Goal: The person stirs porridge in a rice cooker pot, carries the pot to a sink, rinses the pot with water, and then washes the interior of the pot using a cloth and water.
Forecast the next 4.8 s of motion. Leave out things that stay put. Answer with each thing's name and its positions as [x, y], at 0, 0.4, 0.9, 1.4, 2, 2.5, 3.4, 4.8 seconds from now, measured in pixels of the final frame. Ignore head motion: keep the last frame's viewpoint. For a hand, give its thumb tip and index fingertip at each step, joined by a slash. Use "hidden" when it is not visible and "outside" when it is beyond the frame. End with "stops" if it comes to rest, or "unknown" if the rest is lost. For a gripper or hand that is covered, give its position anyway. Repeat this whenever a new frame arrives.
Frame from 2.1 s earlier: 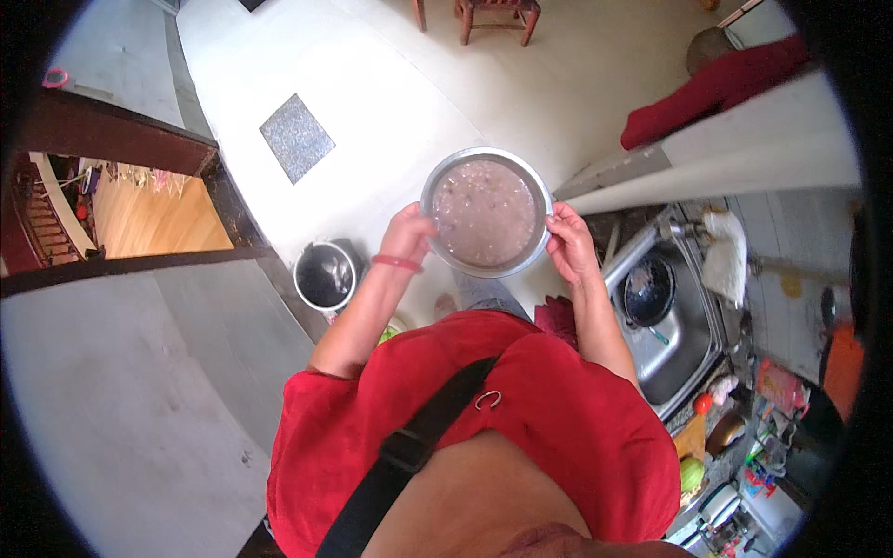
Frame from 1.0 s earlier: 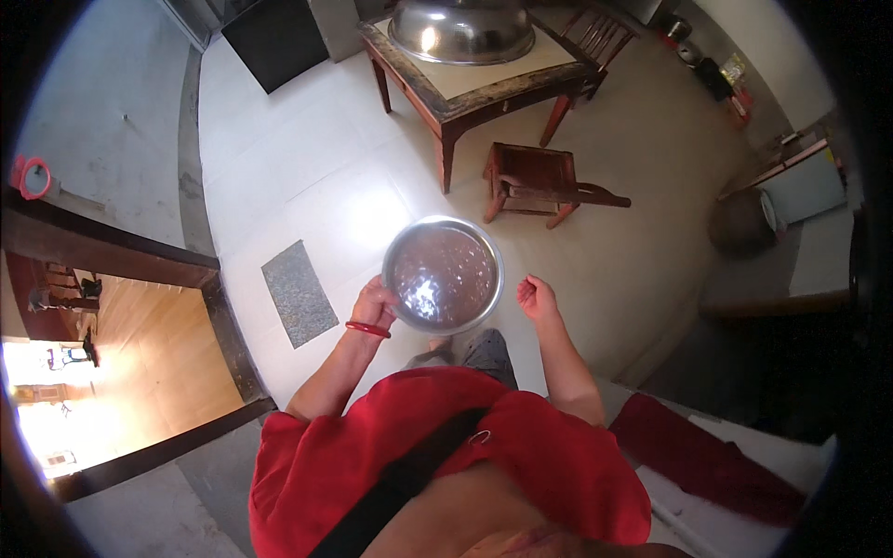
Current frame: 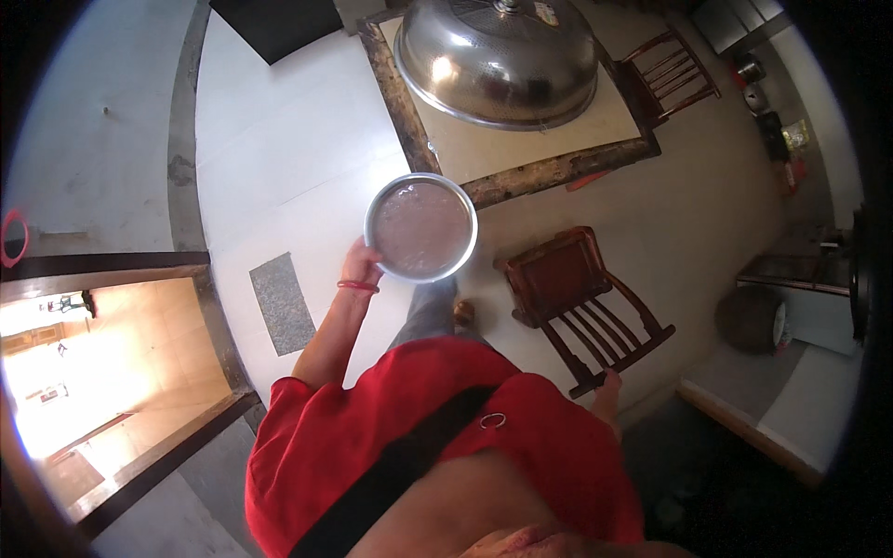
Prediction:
steel bowl of porridge: [421, 227] [440, 191] [441, 174] [452, 169] [458, 126] [457, 99] hidden hidden
small wooden chair: [575, 296] [580, 276] stops
domed steel food cover: [497, 59] [497, 59] [497, 59] [512, 38] [617, 1] [557, 49] [505, 69] [517, 80]
left hand: [378, 257]/[385, 229] [400, 208]/[403, 194] [401, 195]/[406, 184] [422, 194]/[418, 188] [428, 145]/[419, 142] [429, 114]/[422, 109] [355, 139]/[379, 127] [486, 431]/[484, 437]
right hand: [607, 368]/[604, 367] [599, 275]/[598, 276] [525, 26]/[538, 13] outside outside [614, 2]/[616, 3] [533, 31]/[548, 16] [374, 467]/[369, 465]

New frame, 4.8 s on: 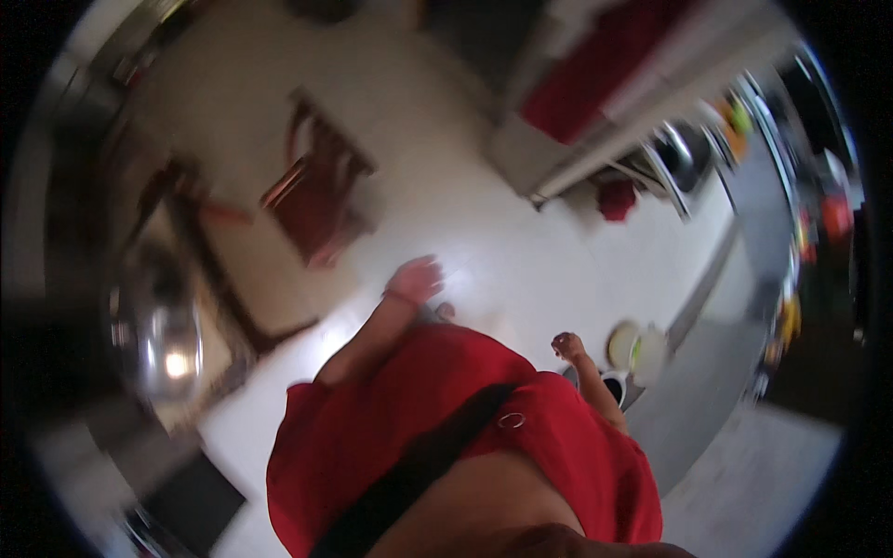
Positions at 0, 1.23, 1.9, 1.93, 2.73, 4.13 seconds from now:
white dishcloth: hidden [699, 132] [472, 299] [458, 309] [240, 411] [189, 393]
left hand: [422, 260]/[432, 259] [573, 222]/[579, 228] [462, 281]/[459, 267] [453, 294]/[447, 281] [248, 390]/[232, 409] [190, 392]/[191, 392]
right hand: [553, 344]/[554, 349] [705, 134]/[699, 135] [500, 314]/[477, 305] [492, 328]/[465, 320] [337, 249]/[336, 248] [264, 285]/[269, 284]

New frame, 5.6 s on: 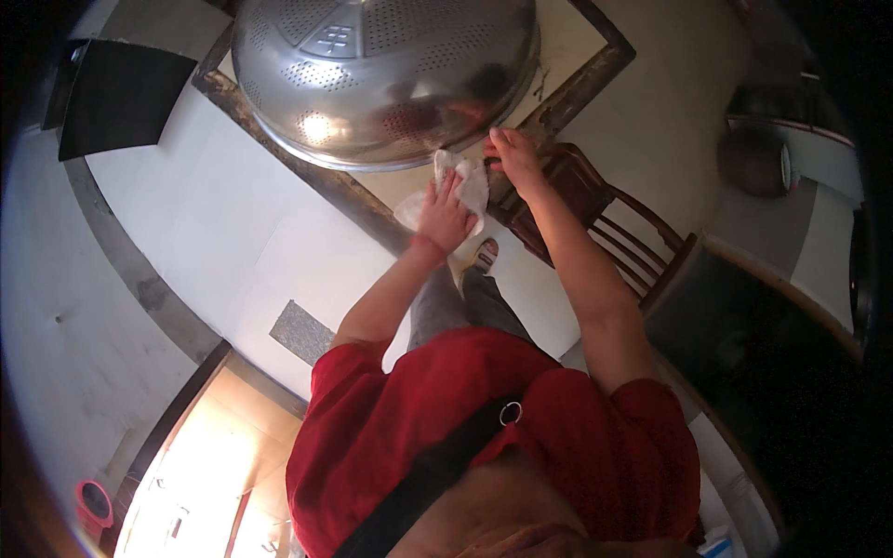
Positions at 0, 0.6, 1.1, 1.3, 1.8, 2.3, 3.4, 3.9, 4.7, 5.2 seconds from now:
white dishcloth: [446, 195] [445, 166] [502, 192] [560, 304] [560, 478] [596, 510] [633, 484] [609, 484] stops
left hand: [471, 217]/[468, 189] [471, 182]/[481, 168] [541, 234]/[555, 203] [575, 339]/[597, 331] [558, 508]/[569, 500] [592, 528]/[594, 527] [639, 492]/[644, 486] [619, 516]/[622, 517] [588, 508]/[593, 508] [581, 506]/[586, 506]
right hand: [493, 132]/[489, 137] [552, 291]/[547, 292] [489, 372]/[481, 372] [469, 395]/[461, 393] [438, 453]/[437, 450] [461, 468]/[460, 464] [520, 504]/[519, 503] [622, 505]/[623, 502] [641, 498]/[640, 494] [607, 458]/[608, 452]

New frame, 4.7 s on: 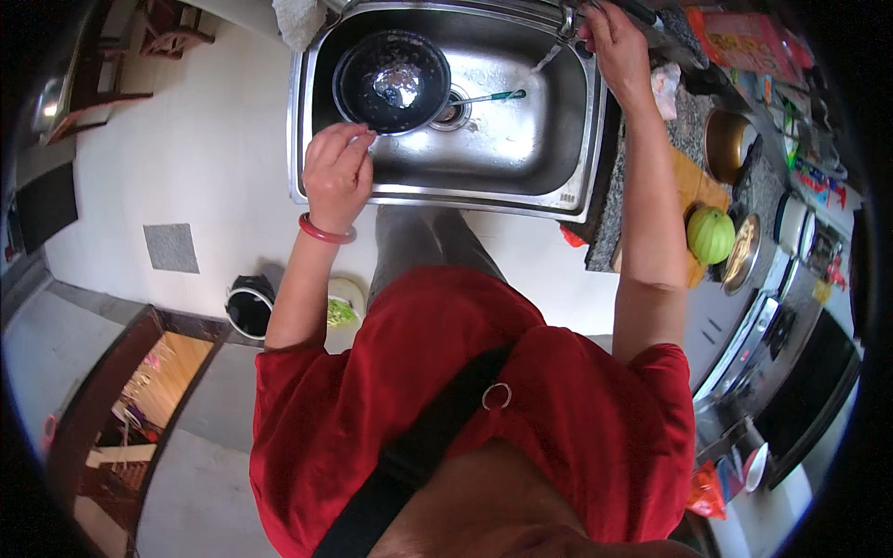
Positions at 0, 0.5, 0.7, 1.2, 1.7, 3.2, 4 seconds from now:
white dishcloth: [297, 20] [297, 20] [297, 20] [297, 20] [297, 20] [308, 1] [539, 92]
green-handled metal ladle: [481, 99] [474, 101] [489, 113] [511, 113] [509, 130] [499, 96] [509, 115]
chrome tap handle: [583, 20] outside stops
left hand: [360, 149]/[370, 135] [412, 190]/[423, 177] [432, 180]/[442, 168] [525, 134]/[529, 144] [519, 146]/[519, 151] [504, 120]/[494, 121] [499, 126]/[494, 134]
right hand: [595, 10]/[589, 16] [510, 99]/[505, 92] [518, 117]/[520, 118] [527, 133]/[521, 147] [530, 116]/[544, 100] outside [540, 90]/[542, 84]

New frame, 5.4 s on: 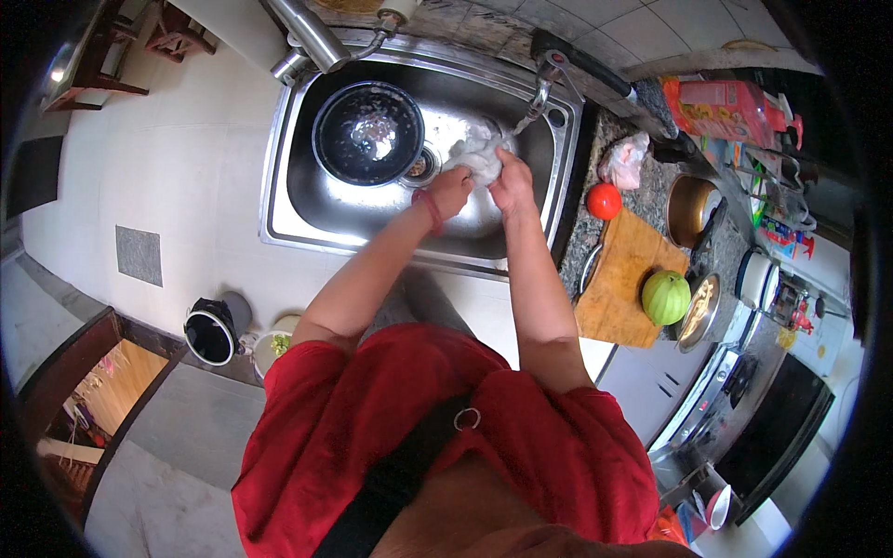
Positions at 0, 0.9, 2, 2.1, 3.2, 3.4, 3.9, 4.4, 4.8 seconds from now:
white dishcloth: [477, 156] [487, 179] [511, 158] [514, 143] [484, 140] [487, 122] [474, 187] stops
green-handled metal ladle: hidden [486, 138] [491, 126] [489, 128] [468, 156] [472, 160] [511, 128] [576, 184] [642, 256]
left hand: [473, 178]/[469, 181] [504, 125]/[508, 140] [483, 142]/[486, 149] [481, 155]/[479, 159] [466, 180]/[462, 179] [477, 173]/[474, 180] [499, 135]/[503, 141] [486, 181]/[492, 163] [339, 160]/[319, 153]
right hand: [493, 147]/[485, 144] [484, 166]/[483, 160] [531, 145]/[522, 135] [516, 133]/[514, 124] [478, 145]/[484, 136] [483, 131]/[496, 128] [517, 141]/[522, 134] [632, 177]/[632, 171] [660, 231]/[662, 234]

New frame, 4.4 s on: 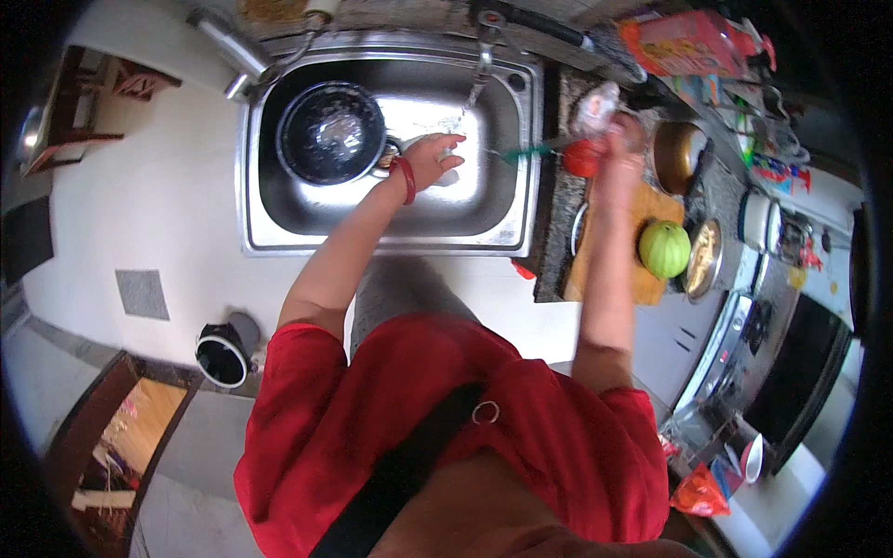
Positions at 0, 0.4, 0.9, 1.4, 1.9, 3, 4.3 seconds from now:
white dishcloth: [446, 170] [446, 170] [441, 176] [457, 125] [448, 158] [442, 143] [436, 93]
green-handled metal ladle: [547, 146] [633, 212] [638, 205] stops
black rice cooker pot: [331, 134] [334, 132] [405, 133] [434, 138] [436, 140] [449, 129] [450, 129]
left hand: [456, 159]/[460, 140] [310, 164]/[291, 160] [369, 155]/[368, 137] [400, 141]/[394, 108] [396, 129]/[399, 106] [392, 151]/[391, 133] [410, 146]/[402, 118]
right hand: [605, 130]/[605, 125] [649, 184]/[651, 186] [443, 179]/[458, 171] [480, 144]/[479, 123] [460, 157]/[462, 149] [459, 131]/[453, 132] [453, 95]/[458, 95]

